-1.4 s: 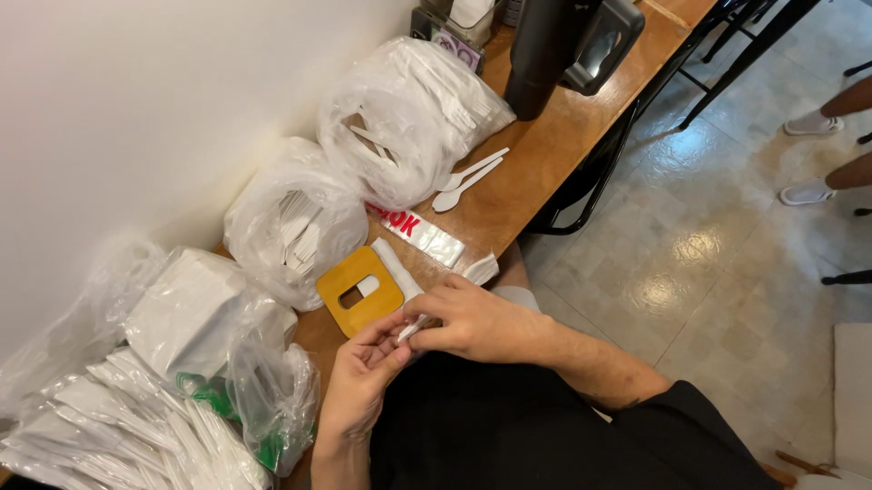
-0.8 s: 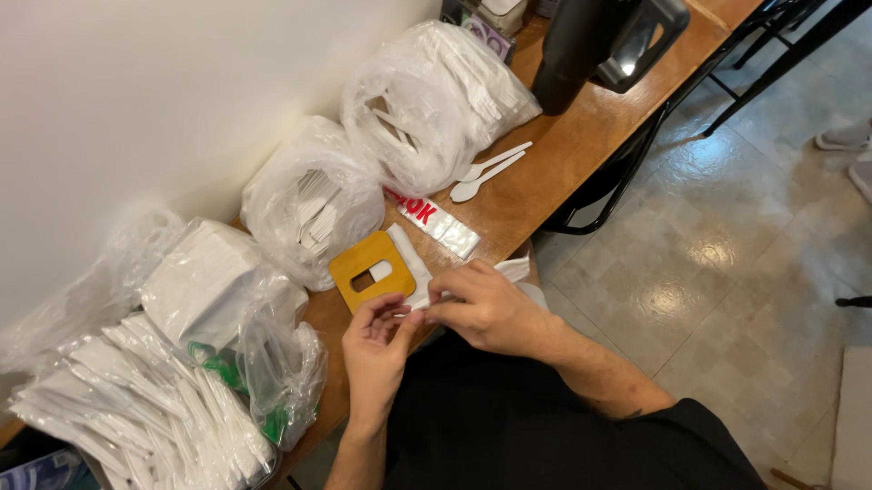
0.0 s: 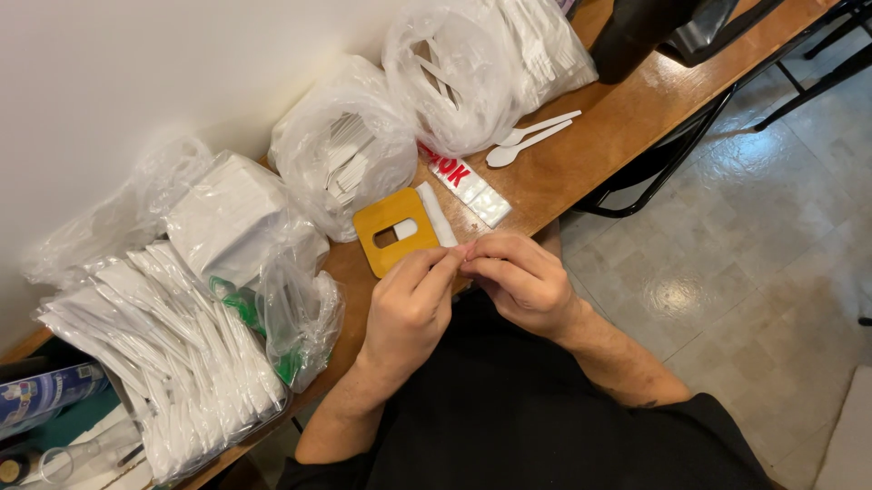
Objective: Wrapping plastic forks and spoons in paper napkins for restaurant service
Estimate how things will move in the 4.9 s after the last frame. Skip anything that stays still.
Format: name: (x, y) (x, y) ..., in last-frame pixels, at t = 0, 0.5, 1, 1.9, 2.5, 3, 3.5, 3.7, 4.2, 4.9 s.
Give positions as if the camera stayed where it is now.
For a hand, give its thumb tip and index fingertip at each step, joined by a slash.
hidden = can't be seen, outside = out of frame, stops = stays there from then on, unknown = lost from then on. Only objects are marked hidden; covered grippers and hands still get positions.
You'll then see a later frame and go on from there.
napkin-wrapped plastic cutlery set: (513, 323) (527, 377) (538, 244) (623, 269) (549, 272) (631, 254) (626, 258) (624, 259) (619, 263) (535, 254)
left hand: (452, 257)/(463, 253) (483, 285)/(503, 274) (512, 276)/(520, 264) (539, 241)/(549, 247) (540, 248)/(541, 253) (516, 242)/(531, 251) (535, 274)/(533, 276) (533, 271)/(539, 276) (530, 260)/(537, 259) (510, 241)/(522, 245)
right hand: (464, 262)/(463, 267) (493, 277)/(495, 275) (513, 253)/(510, 253) (570, 270)/(569, 260) (562, 260)/(554, 258) (562, 266)/(560, 260) (536, 276)/(537, 265) (539, 274)/(544, 260) (533, 271)/(547, 259) (545, 253)/(530, 252)

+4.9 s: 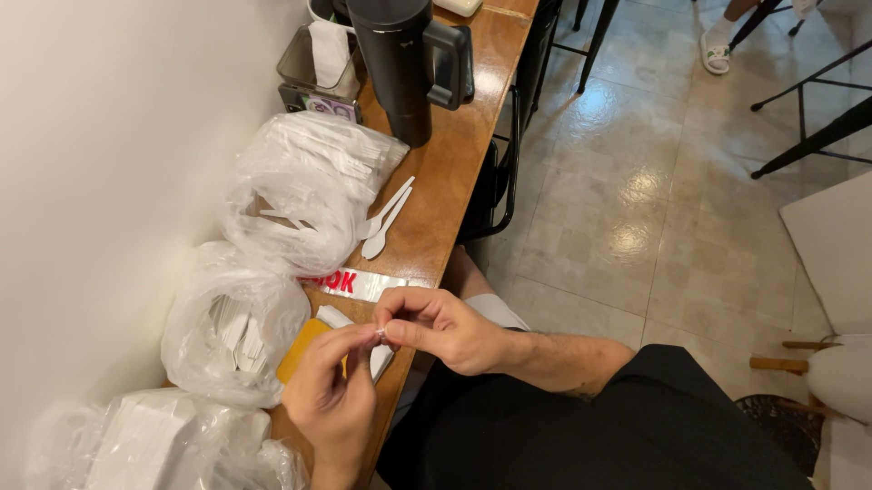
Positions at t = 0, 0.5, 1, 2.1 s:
napkin-wrapped plastic cutlery set: (386, 333) (396, 323) hidden (430, 357)
left hand: (364, 335)/(370, 334) (385, 326)/(385, 324) (373, 338)/(375, 331) (361, 360)/(375, 359)
right hand: (387, 330)/(381, 334) (398, 328)/(394, 326) (389, 347)/(384, 330) (408, 367)/(404, 362)

